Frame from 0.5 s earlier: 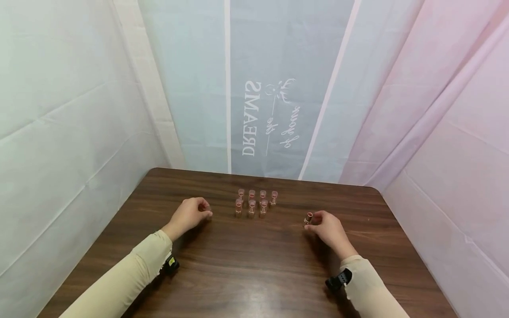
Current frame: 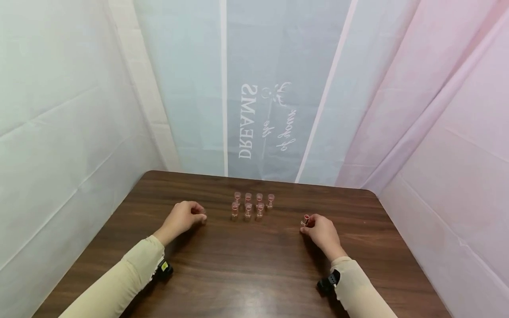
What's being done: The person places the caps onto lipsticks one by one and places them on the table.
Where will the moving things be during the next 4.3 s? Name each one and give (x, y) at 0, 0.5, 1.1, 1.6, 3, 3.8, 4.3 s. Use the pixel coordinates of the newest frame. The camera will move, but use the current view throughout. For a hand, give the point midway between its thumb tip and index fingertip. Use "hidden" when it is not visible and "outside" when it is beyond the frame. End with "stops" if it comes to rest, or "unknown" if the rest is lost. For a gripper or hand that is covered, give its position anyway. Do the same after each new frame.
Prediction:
small rose-gold lipstick: (305, 221) (292, 201) (255, 222) (248, 219) (251, 220) (271, 208) (274, 207)
clear lipstick cap: (203, 214) (204, 215) (209, 201) (235, 196) (252, 211) (275, 199) (278, 200)
left hand: (207, 216) (208, 217) (212, 205) (238, 197) (256, 215) (252, 217) (241, 227)
right hand: (309, 229) (293, 210) (258, 230) (251, 229) (254, 228) (272, 215) (278, 212)

